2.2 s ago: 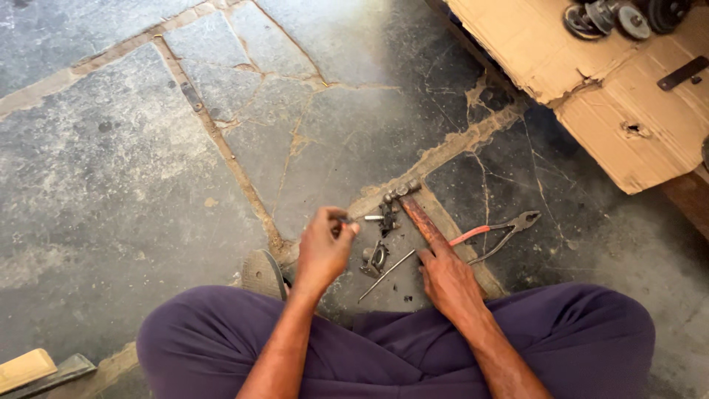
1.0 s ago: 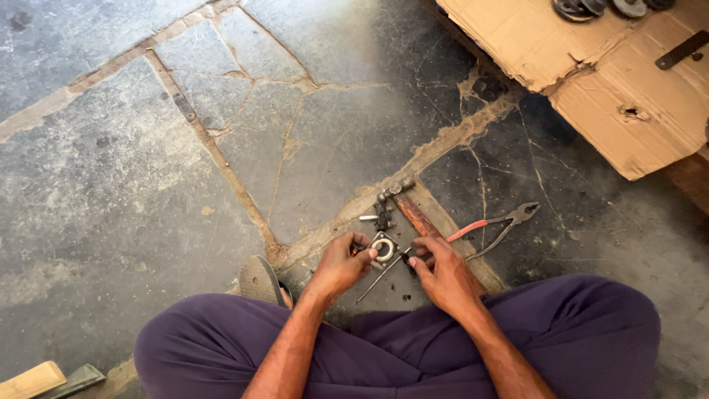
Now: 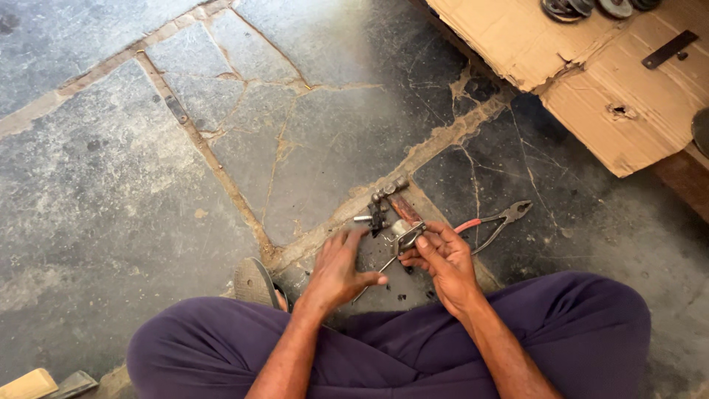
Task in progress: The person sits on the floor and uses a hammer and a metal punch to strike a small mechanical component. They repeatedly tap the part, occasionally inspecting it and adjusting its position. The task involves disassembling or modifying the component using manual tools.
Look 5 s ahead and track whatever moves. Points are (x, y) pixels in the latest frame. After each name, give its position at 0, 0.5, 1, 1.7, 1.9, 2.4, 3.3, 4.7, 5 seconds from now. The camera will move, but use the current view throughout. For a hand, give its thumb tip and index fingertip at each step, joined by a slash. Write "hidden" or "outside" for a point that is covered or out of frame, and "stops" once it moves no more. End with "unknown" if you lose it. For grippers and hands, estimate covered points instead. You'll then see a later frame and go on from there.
thin metal punch: (380, 272) (380, 272) (380, 272) (380, 272) (380, 272) (380, 272) (354, 221) (362, 232) (368, 233)
square metal housing with round cup: (407, 236) (400, 238) (399, 237) (382, 241) (382, 242) (384, 239) hidden (393, 246) (393, 245)
left hand: (386, 284)/(369, 231) (394, 262)/(388, 225) (392, 256)/(382, 241) (376, 251)/(373, 241) (373, 255)/(375, 242) (372, 244)/(373, 229) (363, 222)/(377, 224) (379, 245)/(373, 237) (382, 246)/(375, 239)
right hand: (420, 239)/(416, 226) (416, 243)/(410, 223) (415, 244)/(409, 222) (422, 240)/(422, 227) (395, 282)/(385, 268) (398, 276)/(393, 268) (422, 242)/(427, 227) (381, 247)/(398, 227) (383, 248)/(397, 226)

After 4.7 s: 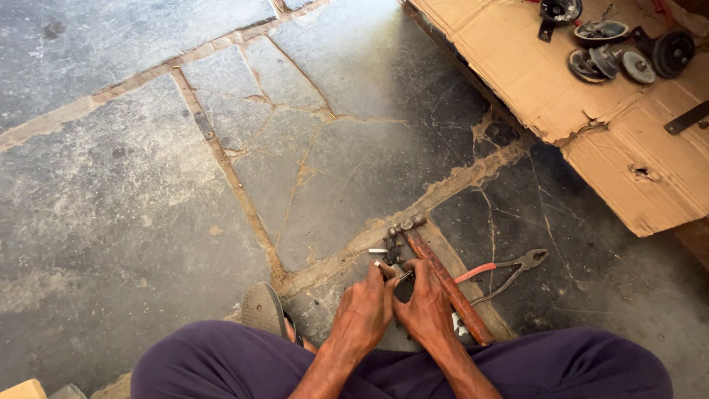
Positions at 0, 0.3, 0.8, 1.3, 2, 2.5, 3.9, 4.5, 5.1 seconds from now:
ball-peen hammer with wooden handle: (435, 269) (435, 269) (435, 269) (435, 269) (435, 269) (435, 269) (444, 324) (451, 322) (447, 337)
thin metal punch: (384, 272) (389, 272) (385, 273) (395, 276) (394, 275) (399, 276) hidden hidden hidden
left hand: (392, 280)/(387, 272) (395, 282)/(389, 274) (392, 280)/(388, 274) (397, 285)/(389, 278) (397, 285)/(389, 278) (397, 285)/(390, 279) (403, 291)/(405, 278) stops
right hand: (392, 281)/(411, 262) (394, 282)/(410, 261) (389, 287)/(408, 264) (390, 290)/(406, 265) (389, 289)/(406, 266) (393, 289)/(407, 266) (466, 368)/(470, 298) (471, 360)/(479, 304) (469, 372)/(476, 315)

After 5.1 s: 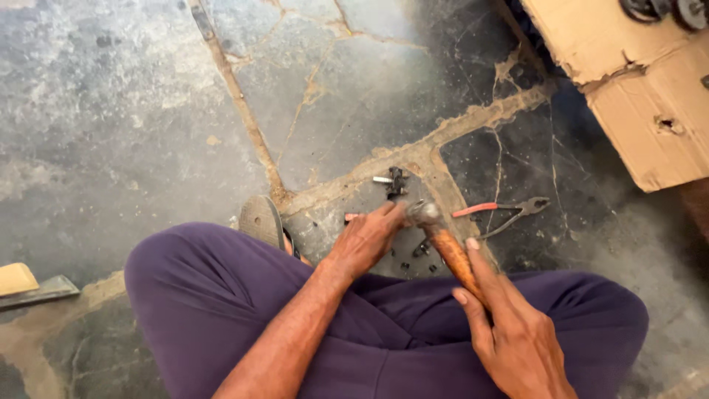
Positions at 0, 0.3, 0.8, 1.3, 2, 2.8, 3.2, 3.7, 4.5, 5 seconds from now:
ball-peen hammer with wooden handle: (452, 253) (486, 251) (483, 248) (487, 218) (486, 232) (482, 203) (466, 196) (465, 199) (445, 190) (445, 190)
thin metal punch: hidden (396, 196) (390, 186) (385, 194) (385, 205) (359, 170) (382, 192) (383, 197) (394, 199) (398, 204)
left hand: (397, 224)/(403, 209) (396, 208)/(394, 201) (400, 197)/(394, 192) (394, 207)/(389, 202) (391, 220)/(387, 216) (362, 186)/(358, 178) (391, 197)/(393, 191) (393, 204)/(392, 197) (402, 208)/(400, 199) (402, 214)/(399, 205)
right hand: (461, 294)/(477, 242) (485, 289)/(513, 241) (479, 289)/(507, 241) (480, 225)/(468, 211) (475, 235)/(466, 221) (465, 208)/(471, 188) (448, 207)/(464, 185) (442, 208)/(463, 183) (403, 240)/(410, 226) (422, 228)/(424, 221)

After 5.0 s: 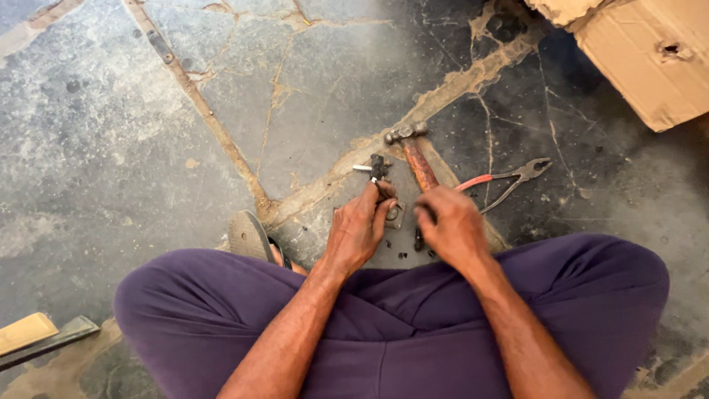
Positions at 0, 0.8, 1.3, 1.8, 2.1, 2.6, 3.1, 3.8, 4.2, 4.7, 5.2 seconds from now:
thin metal punch: (385, 192) (401, 207) (448, 186) (434, 198) (432, 198) (424, 199) (420, 203) (417, 202) (419, 204) (414, 209) (409, 209)
left hand: (391, 201)/(387, 192) (393, 218)/(395, 206) (387, 239)/(397, 196) (390, 232)/(388, 200) (387, 223)/(391, 190) (387, 224)/(390, 190) (390, 227)/(392, 191) (391, 226)/(393, 196) (393, 225)/(392, 195) (394, 226)/(392, 194) (402, 217)/(403, 188)
right hand: (418, 211)/(420, 202) (398, 217)/(393, 189) (440, 188)/(441, 173) (428, 199)/(431, 184) (428, 200)/(432, 182) (414, 202)/(421, 194) (412, 207)/(417, 199) (411, 205)/(416, 198) (419, 207)/(424, 199) (414, 212)/(418, 203) (406, 211)/(407, 201)

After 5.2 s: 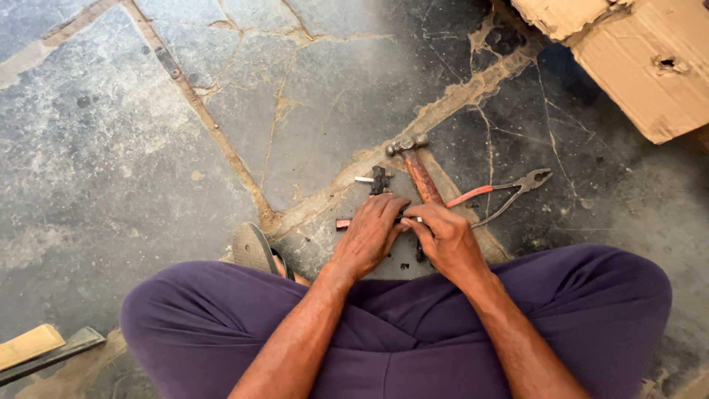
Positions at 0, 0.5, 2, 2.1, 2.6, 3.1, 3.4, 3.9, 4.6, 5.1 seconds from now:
thin metal punch: (411, 219) (428, 212) (417, 230) (416, 229) (410, 231) (415, 230) (414, 232) (409, 230) (399, 208) (404, 210)
square metal housing with round cup: (399, 225) (398, 227) (396, 239) (396, 239) (397, 237) stops
left hand: (404, 227)/(404, 199) (393, 235)/(407, 198) (386, 244)/(398, 221) (385, 244)/(399, 219) (394, 243)/(402, 221) (394, 241)/(401, 217) (395, 241)/(402, 216) (408, 242)/(401, 224) (403, 224)/(398, 220) (401, 225)/(403, 216)
right hand: (407, 222)/(409, 211) (426, 215)/(429, 205) (416, 236)/(416, 227) (415, 236)/(415, 228) (409, 238)/(411, 226) (413, 239)/(413, 226) (411, 241)/(412, 229) (408, 238)/(409, 227) (407, 252)/(420, 238) (408, 243)/(411, 235)

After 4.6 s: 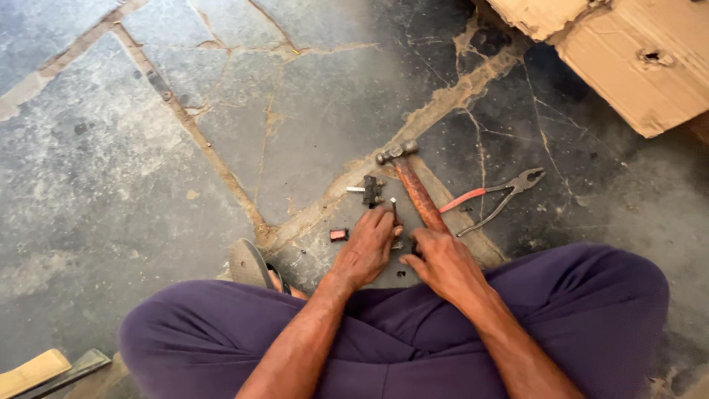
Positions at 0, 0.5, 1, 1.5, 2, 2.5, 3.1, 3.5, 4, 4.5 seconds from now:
ball-peen hammer with wooden handle: (419, 196) (419, 196) (419, 196) (419, 196) (420, 194) (486, 183) (427, 237) (434, 229) (437, 241) (447, 165)
right hand: (405, 257)/(417, 243) (406, 249)/(408, 241) (405, 248)/(408, 240) (407, 245)/(409, 238) (424, 224)/(434, 195) (474, 211)/(495, 177) (452, 275)/(452, 207) (456, 271)/(458, 208) (455, 276)/(456, 212) (445, 185)/(462, 150)

